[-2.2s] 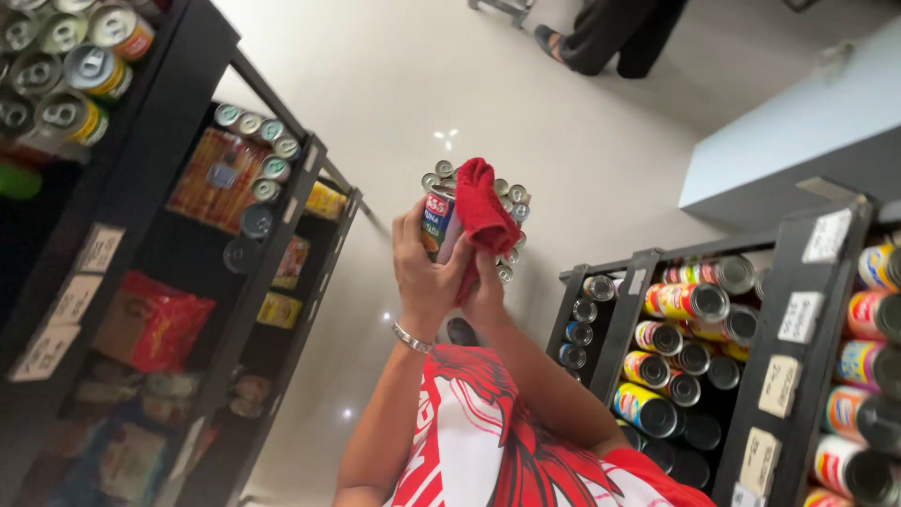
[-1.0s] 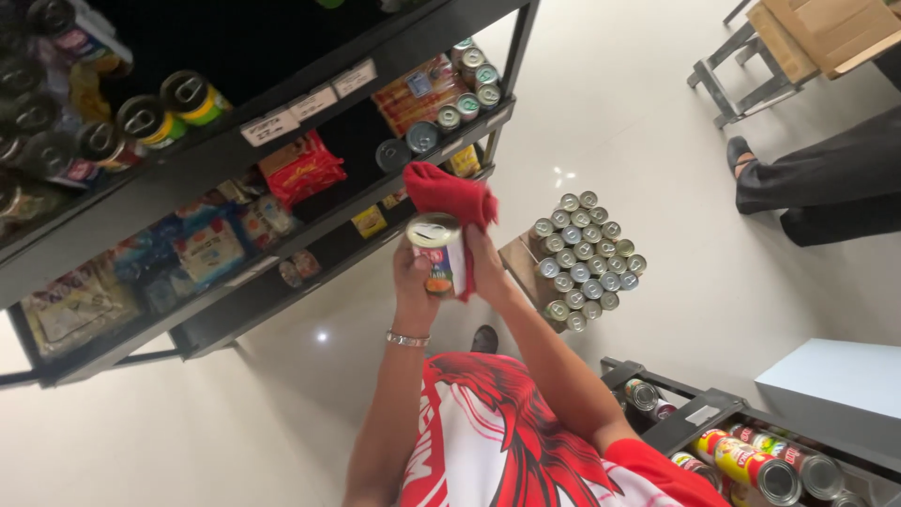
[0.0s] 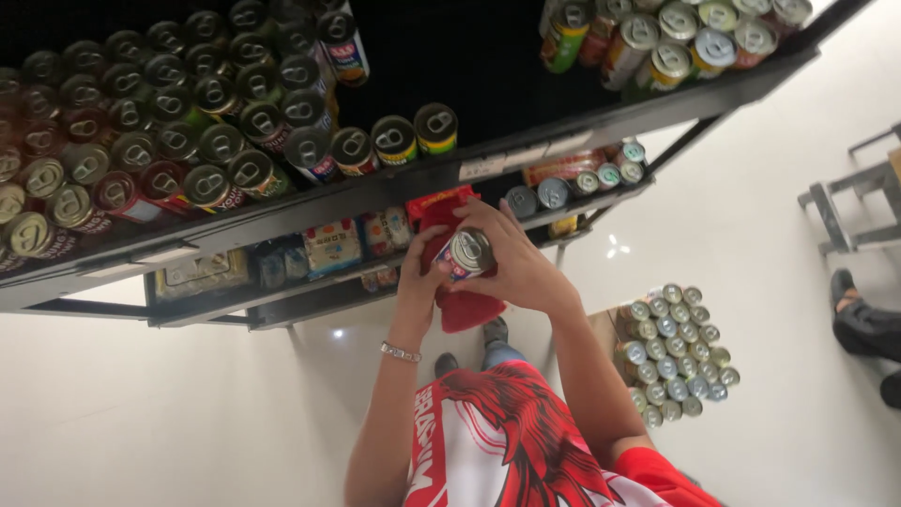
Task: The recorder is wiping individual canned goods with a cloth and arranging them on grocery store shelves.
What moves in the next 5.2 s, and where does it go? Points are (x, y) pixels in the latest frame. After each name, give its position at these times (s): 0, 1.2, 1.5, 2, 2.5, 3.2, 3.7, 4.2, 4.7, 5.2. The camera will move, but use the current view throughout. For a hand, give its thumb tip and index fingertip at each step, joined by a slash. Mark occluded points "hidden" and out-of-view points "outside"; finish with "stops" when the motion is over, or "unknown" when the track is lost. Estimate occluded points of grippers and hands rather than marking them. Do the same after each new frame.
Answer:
red cloth: (465, 293) (459, 202) (498, 233) (632, 355) (715, 443) (691, 492) (750, 429) outside (868, 366) (794, 330)
white and blue piña colada can: (462, 256) (477, 97) (479, 114) stops
green-label can: hidden hidden hidden (762, 424) (724, 421) (696, 419) (748, 435) (840, 374) (838, 299) (802, 343)
left hand: (450, 263)/(443, 231) (449, 190)/(447, 172) (474, 205)/(490, 200) (634, 334)/(644, 300) (714, 412)/(714, 387) (699, 432)/(693, 404) (759, 447)/(738, 412) (846, 401)/(814, 351) (822, 307)/(805, 285) (804, 313)/(776, 290)
right hand: (458, 287)/(461, 221) (467, 117)/(487, 62) (502, 174)/(527, 112) (629, 359)/(615, 332) (723, 445)/(720, 433) (700, 498)/(697, 490) (765, 454)/(742, 429) (870, 467)/outside (837, 391)/(891, 341) (779, 359)/(761, 327)

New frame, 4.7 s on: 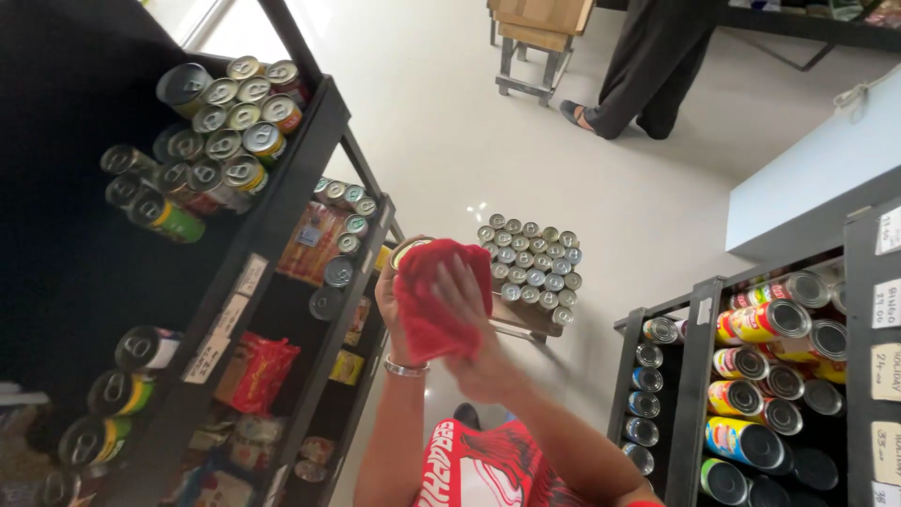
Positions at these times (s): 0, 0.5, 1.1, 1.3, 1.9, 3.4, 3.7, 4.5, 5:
red cloth: (442, 296) (459, 261) (336, 412) (311, 417) outside outside outside outside (128, 494)
green-label can: (411, 256) (419, 301) (359, 459) (328, 470) outside outside outside outside outside
left hand: (405, 271)/(416, 244) (403, 282)/(397, 267) (347, 453)/(330, 391) (323, 471)/(313, 424) outside outside/(108, 500) outside/(104, 489) unknown
right hand: (438, 330)/(443, 267) (463, 292)/(447, 273) (338, 401)/(311, 423) (315, 382)/(316, 433) outside outside outside outside outside

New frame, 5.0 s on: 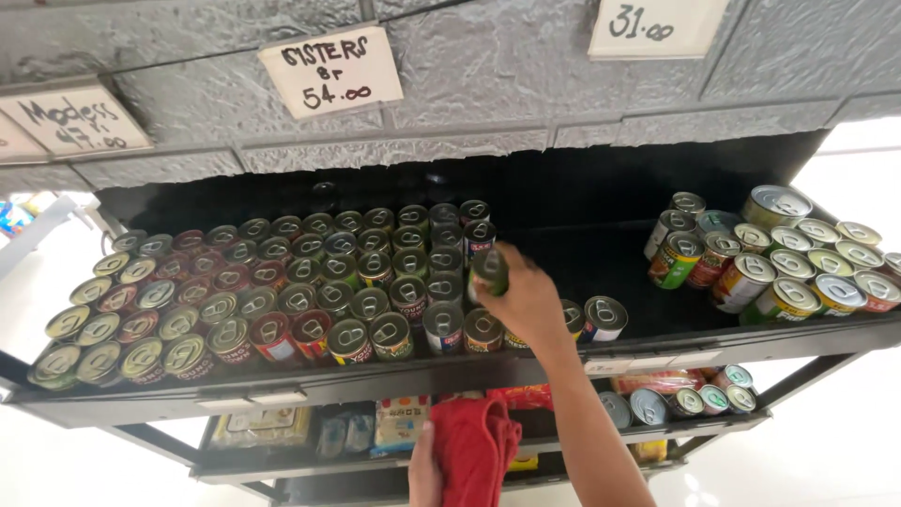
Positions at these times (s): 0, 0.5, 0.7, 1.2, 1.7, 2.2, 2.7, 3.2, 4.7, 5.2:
red cloth: (472, 451) (485, 476) (510, 472) outside outside outside outside outside outside outside
green-label can: (489, 272) (477, 293) (422, 372) stops
left hand: (428, 421)/(460, 407) (450, 434)/(467, 418) (496, 456)/(476, 405) outside outside outside outside outside outside outside
right hand: (479, 281)/(501, 242) (472, 305)/(489, 275) (575, 393)/(572, 366) outside outside outside outside outside outside outside

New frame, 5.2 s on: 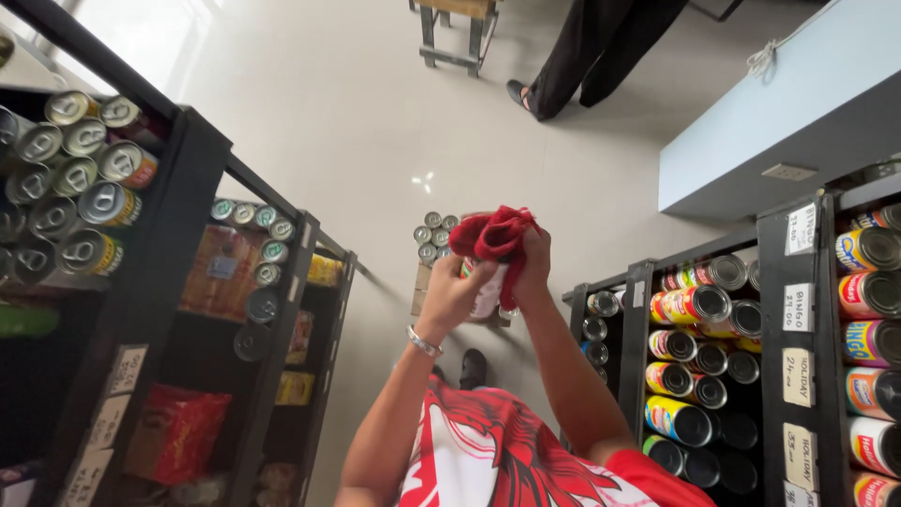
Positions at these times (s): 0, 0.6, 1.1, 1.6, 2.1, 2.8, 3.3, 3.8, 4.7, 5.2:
red cloth: (498, 239) (498, 247) (440, 240) (269, 327) outside outside outside outside outside outside
white can with green and red label: (484, 287) (452, 250) (411, 278) (271, 368) outside outside outside outside outside outside
left hand: (493, 267)/(488, 269) (476, 272)/(455, 236) (418, 307)/(357, 220) (278, 384)/(244, 323) outside outside outside outside outside outside
right hand: (536, 227)/(490, 236) (511, 250)/(501, 217) (451, 249)/(451, 228) (291, 348)/(276, 301) outside outside outside outside outside outside

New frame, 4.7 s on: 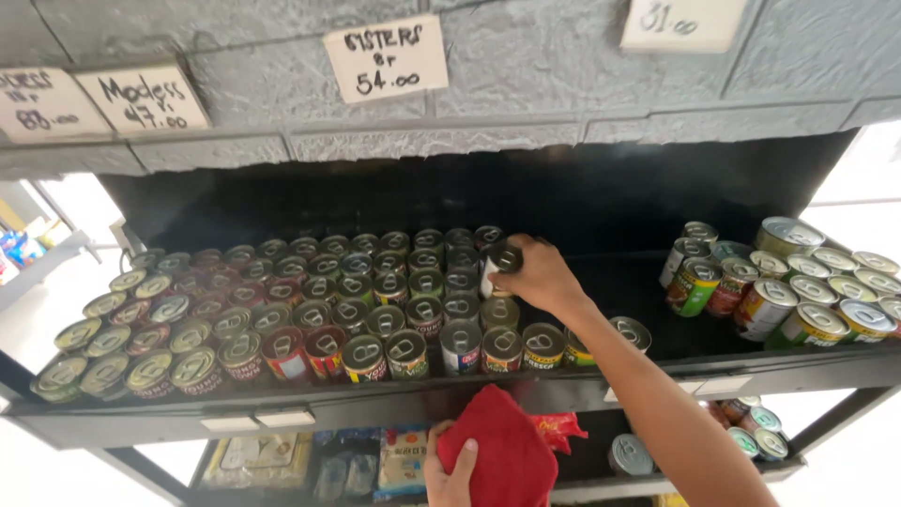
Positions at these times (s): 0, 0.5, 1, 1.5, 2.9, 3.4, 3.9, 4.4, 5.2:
red cloth: (498, 451) (489, 457) (611, 506) outside outside outside outside outside outside
left hand: (472, 441)/(458, 424) (464, 439)/(451, 423) (604, 503)/(578, 431) outside outside outside outside outside outside
right hand: (493, 277)/(509, 245) (485, 296)/(501, 255) (626, 504)/(630, 455) outside outside outside outside outside outside

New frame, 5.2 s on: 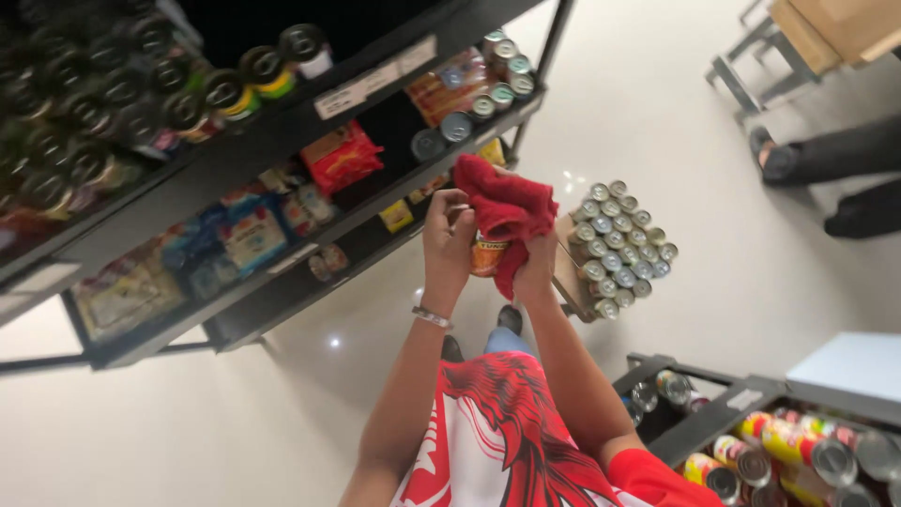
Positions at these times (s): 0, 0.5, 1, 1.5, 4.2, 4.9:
red cloth: (507, 208) (506, 215) (473, 179) (499, 182) (383, 208) (450, 217)
green and orange juice can: (487, 253) (464, 263) (431, 222) (461, 221) (127, 10) hidden
left hand: (471, 213)/(476, 208) (494, 246)/(469, 212) (438, 209)/(427, 195) (410, 210)/(453, 188) (359, 215)/(366, 210) (433, 174)/(416, 147)
right hand: (527, 228)/(507, 192) (521, 172)/(469, 187) (508, 174)/(477, 167) (497, 151)/(479, 145) (108, 30)/outside (460, 193)/(444, 191)

